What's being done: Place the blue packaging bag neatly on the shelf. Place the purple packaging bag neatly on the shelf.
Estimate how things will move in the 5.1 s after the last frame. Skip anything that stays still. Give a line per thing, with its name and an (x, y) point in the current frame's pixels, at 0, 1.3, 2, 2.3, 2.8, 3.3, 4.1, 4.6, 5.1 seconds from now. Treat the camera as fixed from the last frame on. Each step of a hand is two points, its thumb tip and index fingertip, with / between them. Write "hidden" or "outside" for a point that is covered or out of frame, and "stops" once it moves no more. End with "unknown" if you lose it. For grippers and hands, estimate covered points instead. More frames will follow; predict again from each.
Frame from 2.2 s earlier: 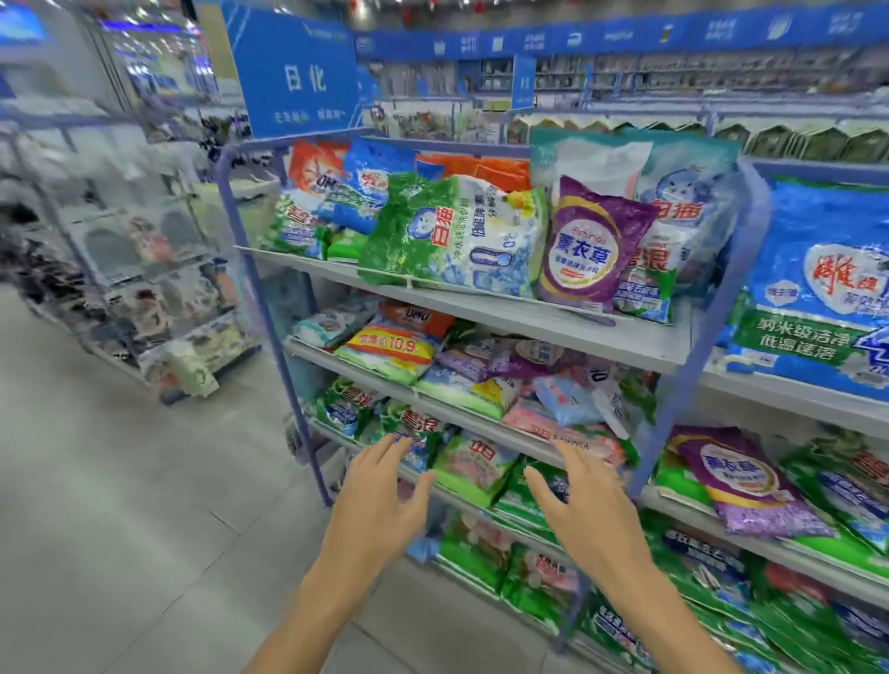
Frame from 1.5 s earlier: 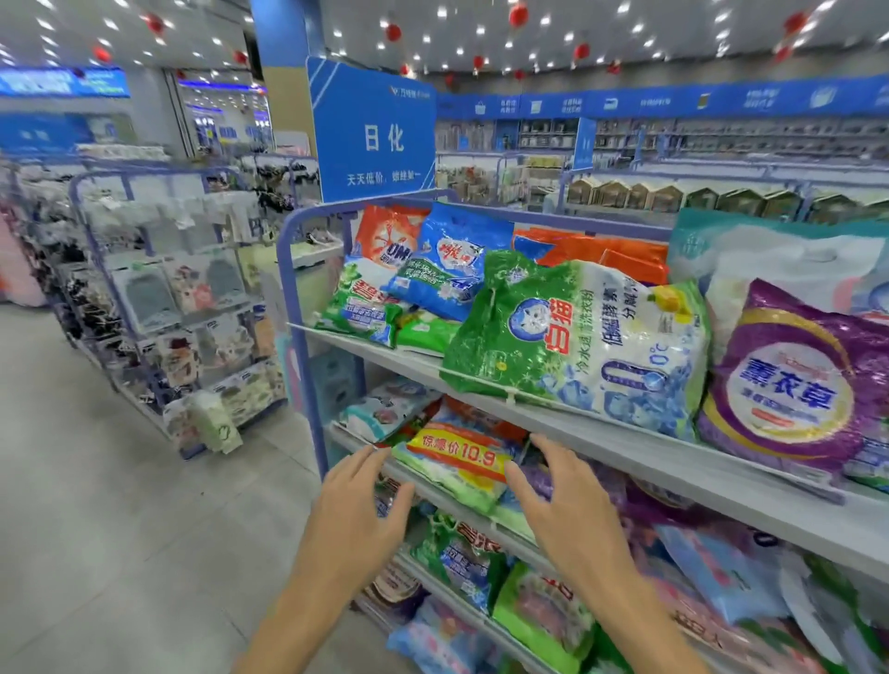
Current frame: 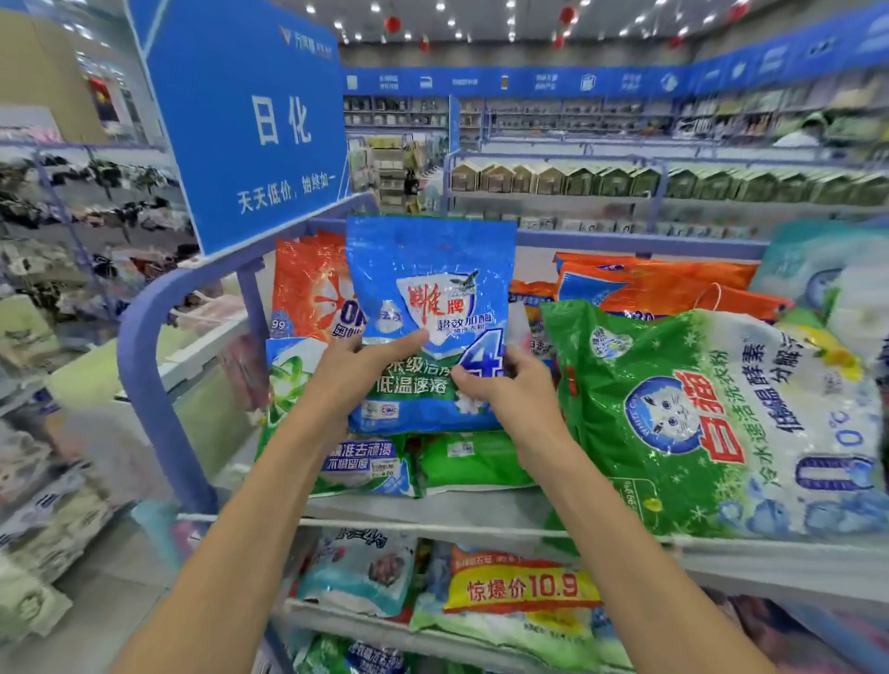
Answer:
blue detergent bag: (428, 327) outside outside outside outside outside outside outside outside
left hand: (435, 340)/(407, 342) outside outside outside outside outside outside outside outside

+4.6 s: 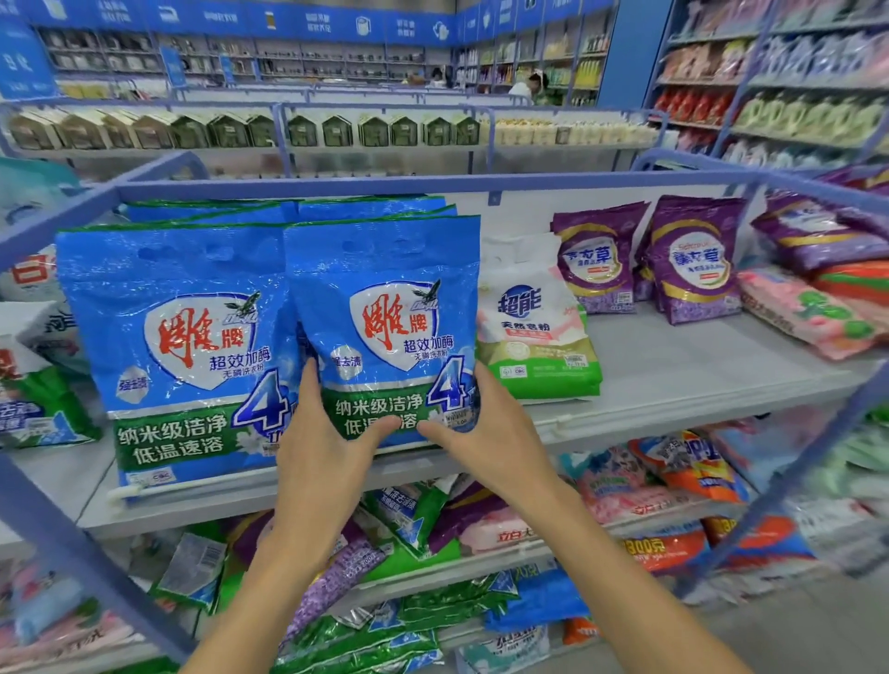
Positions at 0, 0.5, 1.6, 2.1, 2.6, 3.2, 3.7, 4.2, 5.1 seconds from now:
blue detergent bag: (389, 333) (399, 351) stops
white and green soap powder bag: (532, 320) (532, 320) (597, 269) (672, 432) (687, 596) outside outside outside (246, 639)
purple lavender detergent bag: (338, 559) (338, 559) (338, 559) (338, 559) (338, 559) (338, 559) (338, 559) (338, 559) (318, 539)
left hand: (403, 413)/(313, 350) (452, 424)/(437, 380) (598, 285)/(575, 296) (636, 424)/(628, 437) outside/(602, 634) outside outside outside outside/(238, 661)
right hand: (416, 424)/(442, 370) (511, 388)/(527, 352) (650, 280)/(630, 277) (699, 308)/(663, 305) (667, 363)/(642, 373) outside outside (416, 658)/(408, 652) (306, 555)/(330, 551)

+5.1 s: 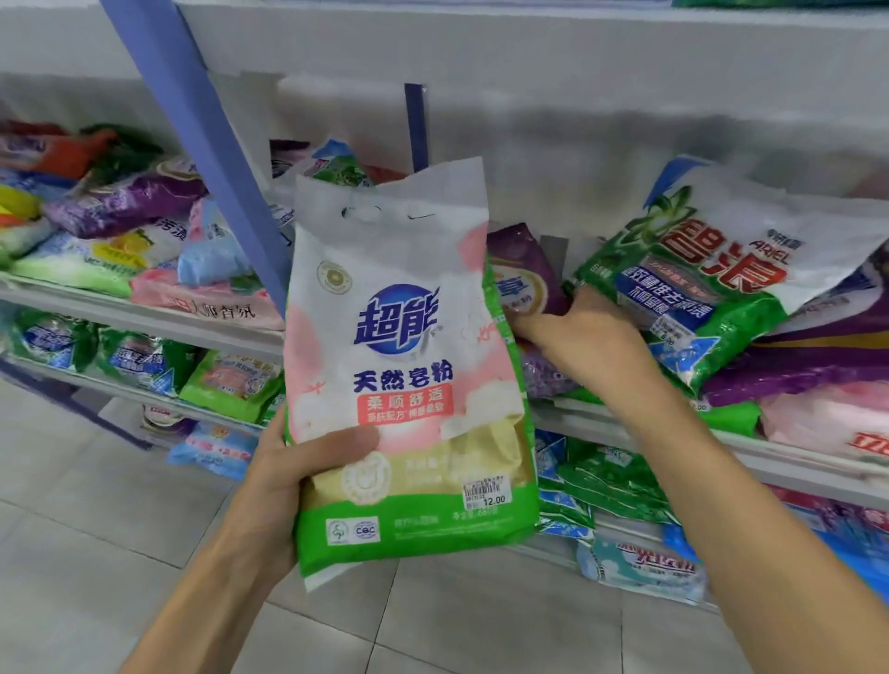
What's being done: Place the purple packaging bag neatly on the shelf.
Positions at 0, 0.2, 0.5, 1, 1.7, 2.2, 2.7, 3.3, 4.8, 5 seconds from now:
white and green soap powder bag: (403, 372) (410, 372) (412, 354) (433, 345) (431, 334) (447, 323) (471, 250) (470, 265) (481, 270) (481, 270)
purple lavender detergent bag: (525, 299) (535, 301) (657, 243) (697, 253) (664, 264) (686, 268) (680, 268) (680, 268) (710, 286) (707, 279)
left hand: (384, 499)/(385, 402) (390, 493)/(387, 399) (392, 464)/(384, 379) (418, 436)/(398, 368) (401, 403)/(398, 354) (418, 387)/(419, 337) (430, 238)/(407, 215) (397, 268)/(396, 316) (656, 286)/(631, 272) (655, 286)/(637, 258)
right hand: (500, 317)/(533, 328) (496, 319)/(528, 311) (629, 237)/(680, 229) (693, 232)/(805, 231) (628, 335)/(586, 268) (589, 295)/(572, 292) (511, 226)/(514, 245) (534, 301)/(532, 290) (708, 316)/(736, 289) (721, 320)/(728, 283)

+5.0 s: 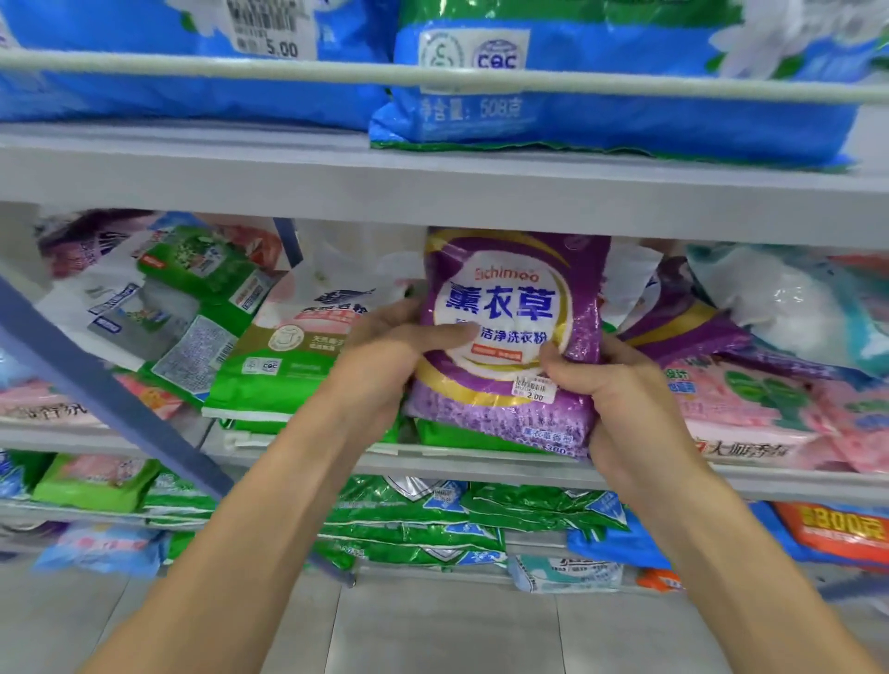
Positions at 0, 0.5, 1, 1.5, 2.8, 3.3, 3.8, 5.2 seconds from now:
purple lavender detergent bag: (507, 338) (485, 389) (697, 502) hidden outside outside outside outside
left hand: (477, 342)/(467, 313) (438, 349)/(458, 339) (580, 357)/(653, 417) unknown
right hand: (533, 367)/(537, 331) (536, 355)/(514, 353) outside/(762, 458) unknown

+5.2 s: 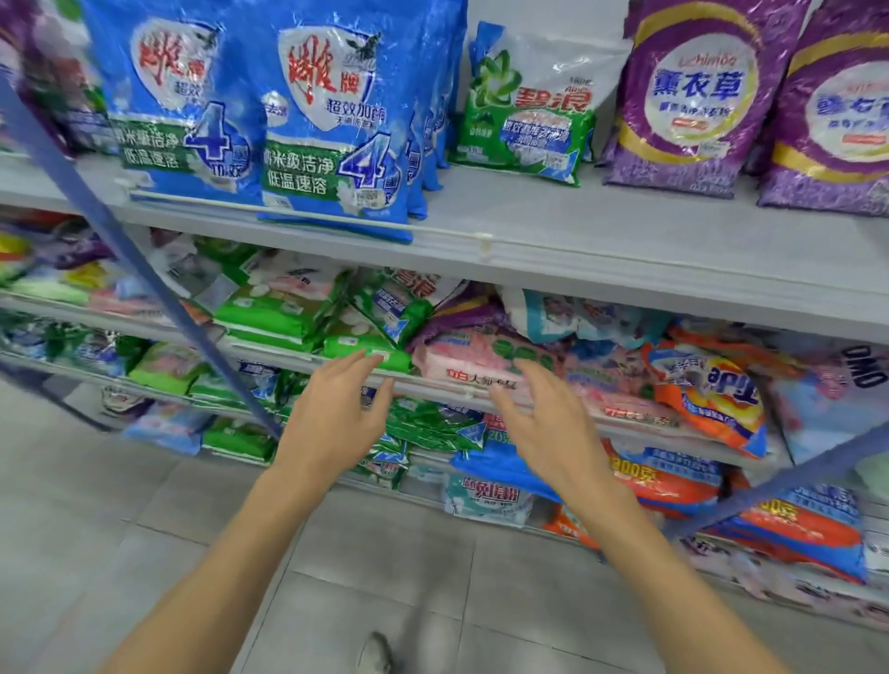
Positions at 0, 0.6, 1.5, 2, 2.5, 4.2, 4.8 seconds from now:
purple lavender detergent bag: (465, 313) (465, 313) (469, 340) (494, 373) (420, 326) (339, 323) (368, 341)
purple lavender detergent bag: hidden hidden hidden (447, 307) hidden hidden (465, 386)
left hand: (390, 383)/(376, 353) (408, 358)/(401, 335) (420, 326)/(422, 344) (425, 339)/(446, 353) (434, 385)/(434, 361) (360, 361)/(360, 345) (388, 382)/(409, 365)
right hand: (493, 385)/(517, 357) (463, 321)/(472, 327) (489, 340)/(483, 322) unknown

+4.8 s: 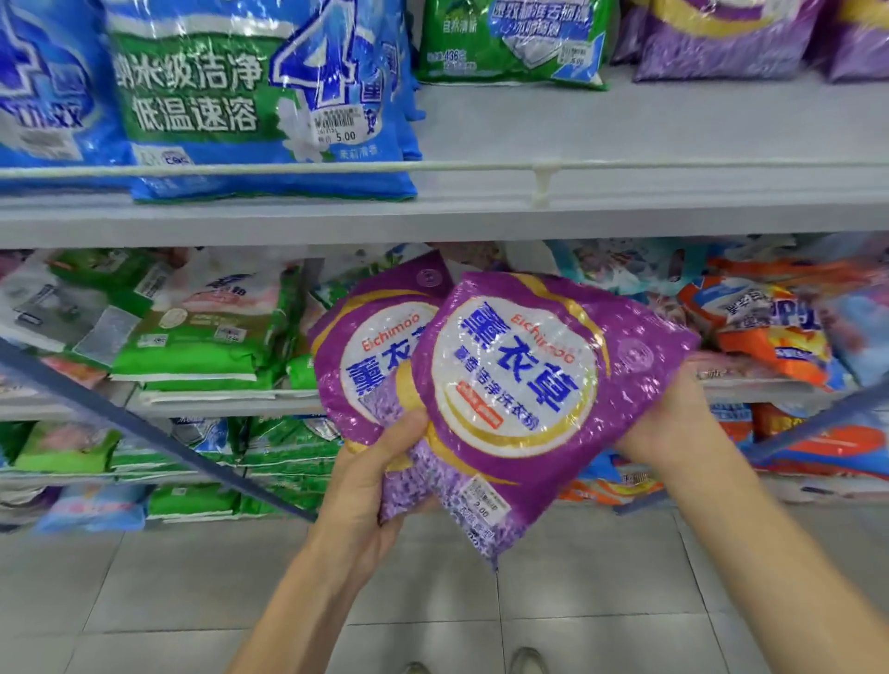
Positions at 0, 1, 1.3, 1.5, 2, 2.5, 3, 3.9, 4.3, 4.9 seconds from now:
purple lavender detergent bag: (375, 364) outside outside outside outside outside outside outside outside outside
purple lavender detergent bag: (528, 396) outside outside outside outside outside outside outside outside outside
left hand: (441, 430)/(440, 385) outside outside outside outside outside (845, 51)/outside (803, 69)/outside (830, 87)/(787, 22) (779, 384)/(705, 318)
right hand: (612, 330)/(572, 335) outside outside outside outside outside outside (879, 73)/outside outside outside

